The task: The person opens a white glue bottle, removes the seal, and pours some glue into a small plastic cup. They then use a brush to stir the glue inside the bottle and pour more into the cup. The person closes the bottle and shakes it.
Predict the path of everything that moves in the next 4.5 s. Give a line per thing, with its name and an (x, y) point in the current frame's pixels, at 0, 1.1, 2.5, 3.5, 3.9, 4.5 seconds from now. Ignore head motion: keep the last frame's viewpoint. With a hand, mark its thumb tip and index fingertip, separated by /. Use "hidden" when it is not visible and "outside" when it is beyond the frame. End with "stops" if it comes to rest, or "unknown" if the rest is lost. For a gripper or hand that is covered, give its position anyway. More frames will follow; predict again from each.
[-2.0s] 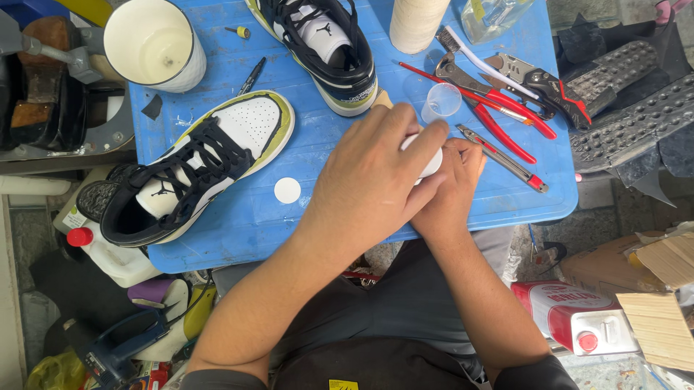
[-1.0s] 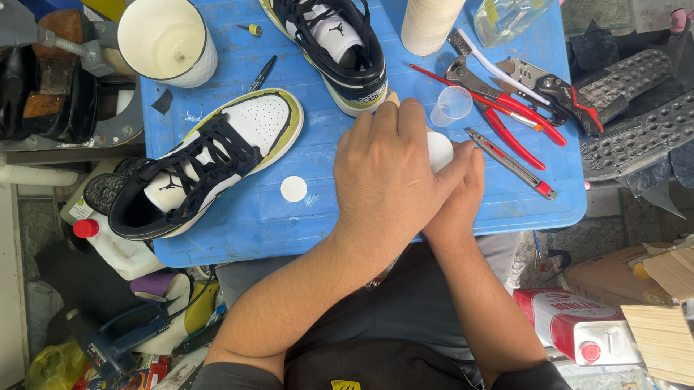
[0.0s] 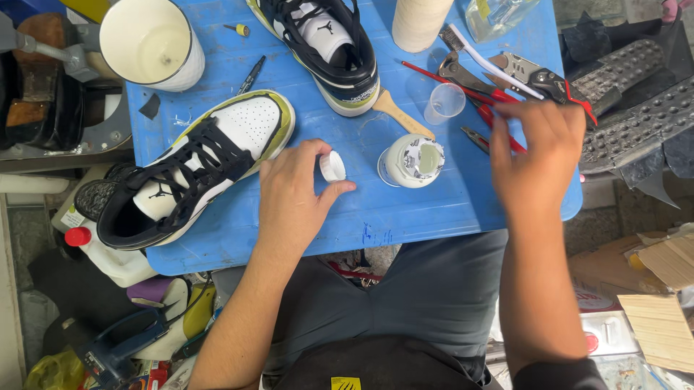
white bottle cap: (333, 167) (311, 181) stops
red-handled paintbrush: (466, 91) (619, 92) (394, 148) (384, 155) (374, 156) (390, 160)
left hand: (357, 188)/(326, 154) (418, 197)/(407, 141) (422, 201)/(404, 141) (423, 203)/(404, 140) (422, 203)/(403, 140) (416, 199)/(404, 144)
right hand: (498, 128)/(500, 120) (604, 149)/(614, 144) (439, 151)/(434, 143) (447, 146)/(448, 142) (437, 151)/(447, 146) (457, 152)/(468, 147)

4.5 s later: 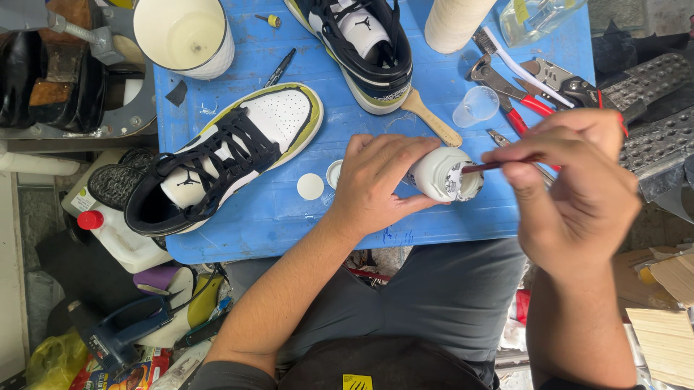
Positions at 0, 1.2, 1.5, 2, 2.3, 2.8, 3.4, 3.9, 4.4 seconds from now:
white glue bottle: (442, 173) (432, 166) (433, 166) (435, 165) (436, 167) (429, 159) stops
red-handled paintbrush: (493, 165) (585, 190) (511, 191) (497, 171) (494, 169) (484, 151) (469, 136) (461, 145) (456, 146)
left hand: (440, 199)/(433, 144) (437, 187)/(424, 139) (436, 187)/(424, 141) (439, 189)/(424, 139) (441, 190)/(425, 139) (444, 193)/(421, 130) (442, 195)/(420, 130) (441, 194)/(418, 126) (437, 190)/(395, 91)
right hand: (498, 154)/(507, 150) outside/(693, 212) (535, 206)/(544, 205) (494, 167)/(500, 165) (497, 165)/(502, 163) (495, 149)/(500, 145) (475, 129)/(475, 130) (480, 125)/(478, 126) (473, 135)/(471, 133)

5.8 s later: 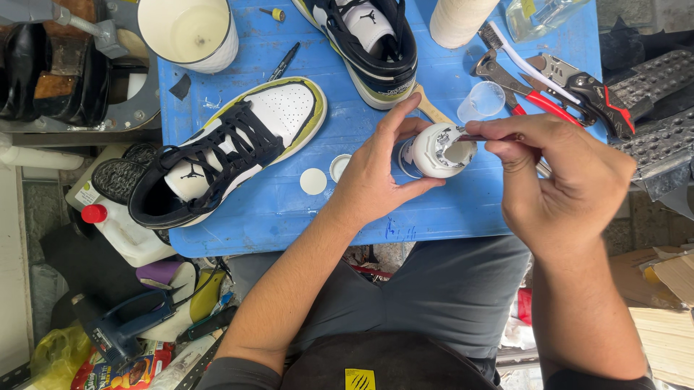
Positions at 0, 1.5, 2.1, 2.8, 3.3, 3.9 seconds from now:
red-handled paintbrush: (483, 138) (495, 130) (479, 134) (553, 139) (580, 142) (592, 139)
left hand: (444, 188)/(416, 93) (445, 185)/(417, 106) stops
right hand: (491, 127)/(491, 127) (499, 112)/(499, 119) (505, 127)/(506, 124) (602, 148)/(589, 143) outside/(678, 163) outside/(691, 168)

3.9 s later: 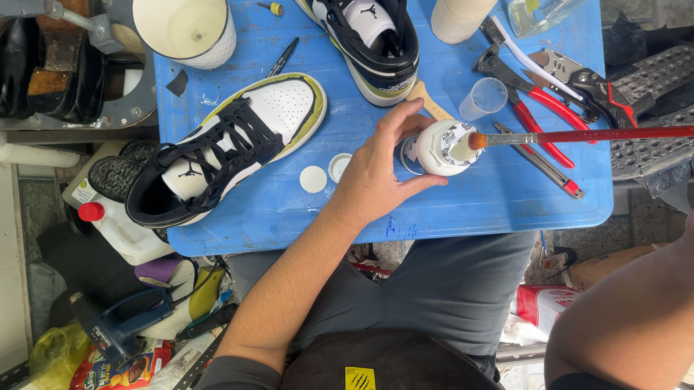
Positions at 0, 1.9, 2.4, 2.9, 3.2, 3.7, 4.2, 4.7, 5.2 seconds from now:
red-handled paintbrush: (591, 135) (589, 151) (658, 124) (610, 108) (598, 102) (578, 111) (580, 106) (644, 47) (644, 47)
left hand: (447, 187)/(419, 102) (446, 188)/(418, 105) (449, 187)/(419, 104) (451, 197)/(419, 102) (372, 206)/(340, 141) (234, 198)/(164, 110) (238, 204)/(159, 111) (335, 214)/(311, 163) (368, 203)/(354, 144)
right hand: outside/(690, 164) outside outside (593, 156)/(603, 166) (565, 162)/(577, 157) (544, 174)/(555, 162) (543, 176)/(556, 164) (529, 180)/(576, 169) (426, 189)/(468, 122)

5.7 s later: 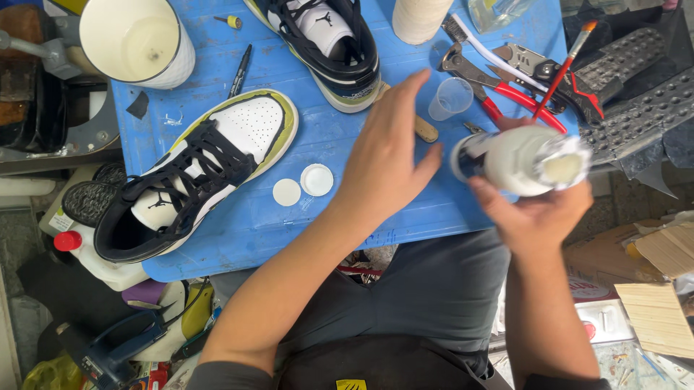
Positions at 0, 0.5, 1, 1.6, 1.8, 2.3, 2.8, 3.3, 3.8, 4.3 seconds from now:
white glue bottle: (518, 160) (532, 94) (518, 92) (525, 91) (529, 91) (529, 91) (520, 100) (553, 106) (500, 188) (479, 319)
small clear plastic cup: (451, 97) (454, 127) (449, 132) (448, 131) (449, 131) (449, 131) (452, 130) (441, 102) (446, 53) (433, 58)
left hand: (435, 151)/(420, 76) (465, 150)/(444, 68) (465, 156)/(441, 77) (464, 154)/(443, 78) (463, 153)/(442, 80) (463, 154)/(444, 80) (467, 154)/(443, 79) (455, 119)/(434, 59) (449, 71)/(437, 2) (378, 185)/(346, 127)
right hand: (475, 180)/(528, 126) (502, 114)/(553, 67) (491, 110)/(528, 76) (503, 107)/(524, 77) (510, 106)/(527, 78) (508, 109)/(526, 77) (493, 116)/(540, 76) (498, 127)/(575, 90) (455, 204)/(525, 163) (432, 356)/(491, 272)

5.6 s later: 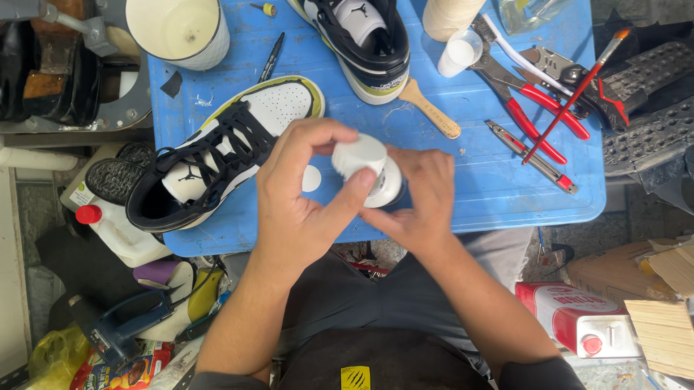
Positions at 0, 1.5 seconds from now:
white glue bottle: (376, 180) (352, 184)
white bottle cap: (359, 158) (339, 181)
left hand: (369, 173)/(346, 143) (352, 212)/(340, 181)
right hand: (352, 200)/(385, 151) (328, 203)/(363, 154)

